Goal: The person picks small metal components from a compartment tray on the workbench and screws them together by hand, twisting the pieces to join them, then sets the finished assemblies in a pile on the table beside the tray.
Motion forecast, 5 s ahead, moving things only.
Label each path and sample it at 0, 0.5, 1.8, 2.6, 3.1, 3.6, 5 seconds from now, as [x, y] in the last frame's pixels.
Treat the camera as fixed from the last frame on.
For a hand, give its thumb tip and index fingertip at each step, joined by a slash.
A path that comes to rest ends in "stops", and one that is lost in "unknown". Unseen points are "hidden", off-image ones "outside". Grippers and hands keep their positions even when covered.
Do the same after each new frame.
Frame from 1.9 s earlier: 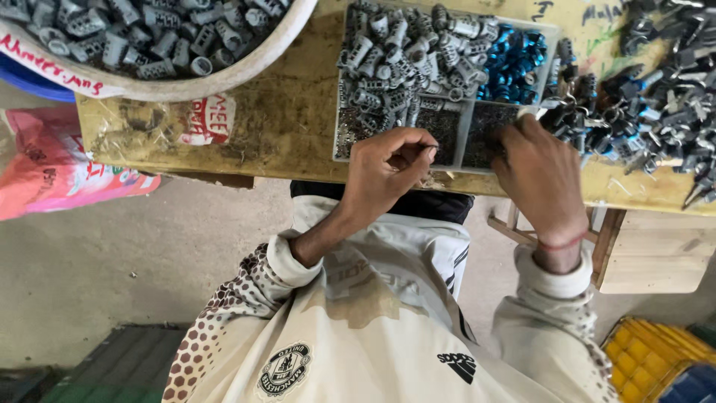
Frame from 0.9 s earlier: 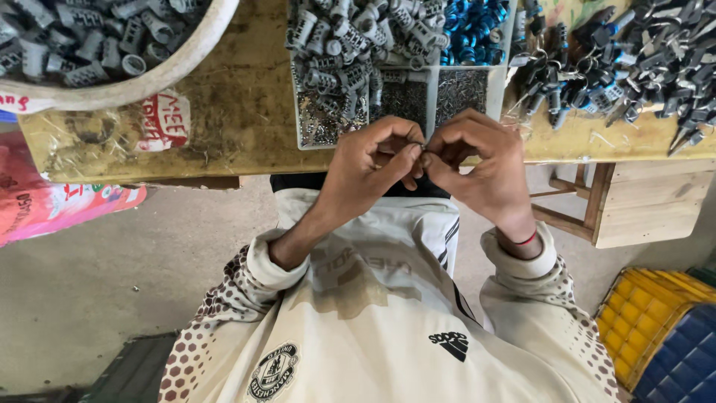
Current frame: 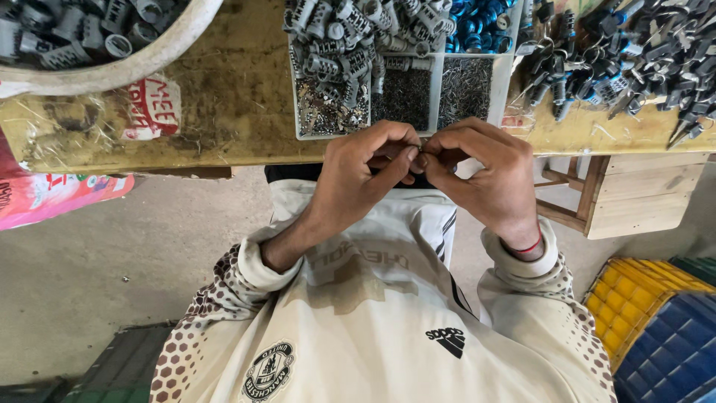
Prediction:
grey metal lock cylinder: [420, 152] [405, 147] [416, 155] [408, 164] [400, 159] [445, 105] hidden
left hand: [410, 154]/[418, 138] [402, 151]/[406, 143] [400, 165]/[403, 165] [399, 175]/[394, 176] [390, 147]/[389, 147] [366, 127]/[376, 126] [347, 199]/[347, 193]
right hand: [431, 159]/[433, 143] [418, 156]/[414, 142] [424, 163]/[417, 141] [421, 168]/[413, 160] [406, 181]/[405, 168] [447, 116]/[458, 104] [420, 192]/[417, 189]

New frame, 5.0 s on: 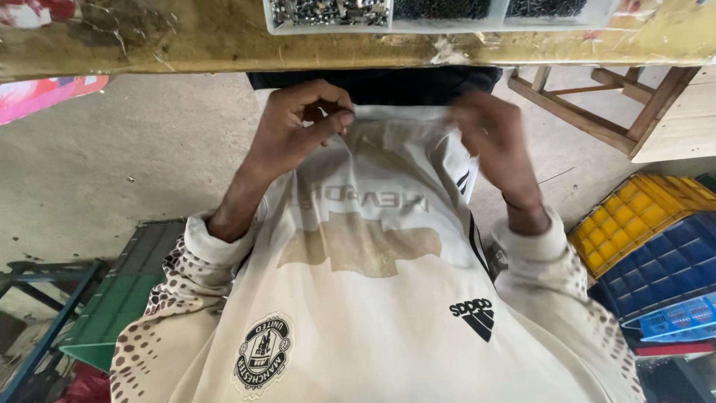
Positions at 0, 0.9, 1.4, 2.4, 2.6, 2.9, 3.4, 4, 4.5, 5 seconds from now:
grey metal lock cylinder: hidden [432, 99] [453, 102] [524, 114] [522, 109] [538, 108] hidden hidden outside [562, 3]
tiny dark metal spring: hidden [357, 154] [364, 148] [444, 17] outside hidden hidden hidden hidden hidden
left hand: [352, 118]/[352, 110] [351, 158]/[359, 146] [358, 151]/[358, 141] [443, 27]/[426, 26] [452, 4]/outside outside [400, 27]/[402, 9] [393, 67]/[402, 47] [436, 30]/[444, 5] outside
right hand: [451, 114]/[447, 108] [409, 90]/[411, 80] [397, 76]/[403, 70] [488, 103]/[495, 97] [488, 98]/[493, 91] [507, 96]/[508, 89] outside/[553, 376] outside outside outside

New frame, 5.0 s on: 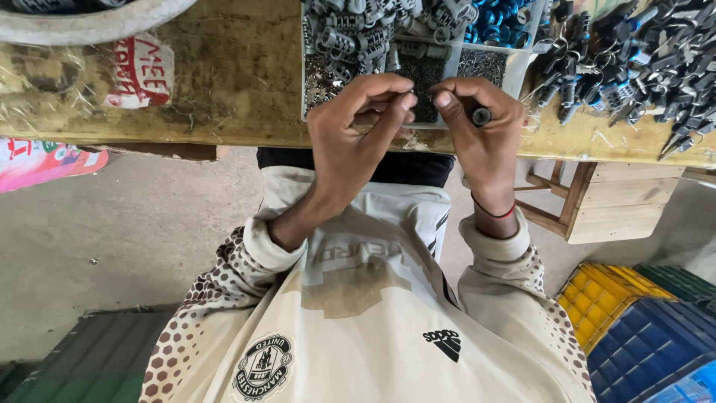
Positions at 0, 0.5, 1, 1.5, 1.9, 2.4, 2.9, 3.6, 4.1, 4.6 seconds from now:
grey metal lock cylinder: [480, 115] [477, 120] [485, 121] [478, 124] [473, 138] [470, 137] [467, 149] [469, 137] [471, 132] [457, 139]
small tangle of metal springs: [431, 95] [432, 104] [433, 104] [431, 110] [424, 115] [423, 135] [420, 127] [419, 121] [422, 117] [436, 112]
left hand: [407, 101]/[406, 82] [419, 109]/[420, 90] [419, 111]/[421, 94] [420, 115]/[426, 97] [417, 119]/[422, 101] [414, 140]/[417, 128] [412, 132]/[412, 128] [407, 126]/[411, 123] [414, 123]/[414, 113] [412, 119]/[400, 110]
right hand: [438, 95]/[438, 94] [443, 103]/[434, 106] [439, 104]/[438, 98] [439, 110]/[433, 111] [431, 118]/[435, 111] [429, 134]/[438, 111] [430, 130]/[437, 124] [428, 125]/[436, 109] [433, 118]/[434, 114] [435, 114]/[441, 108]

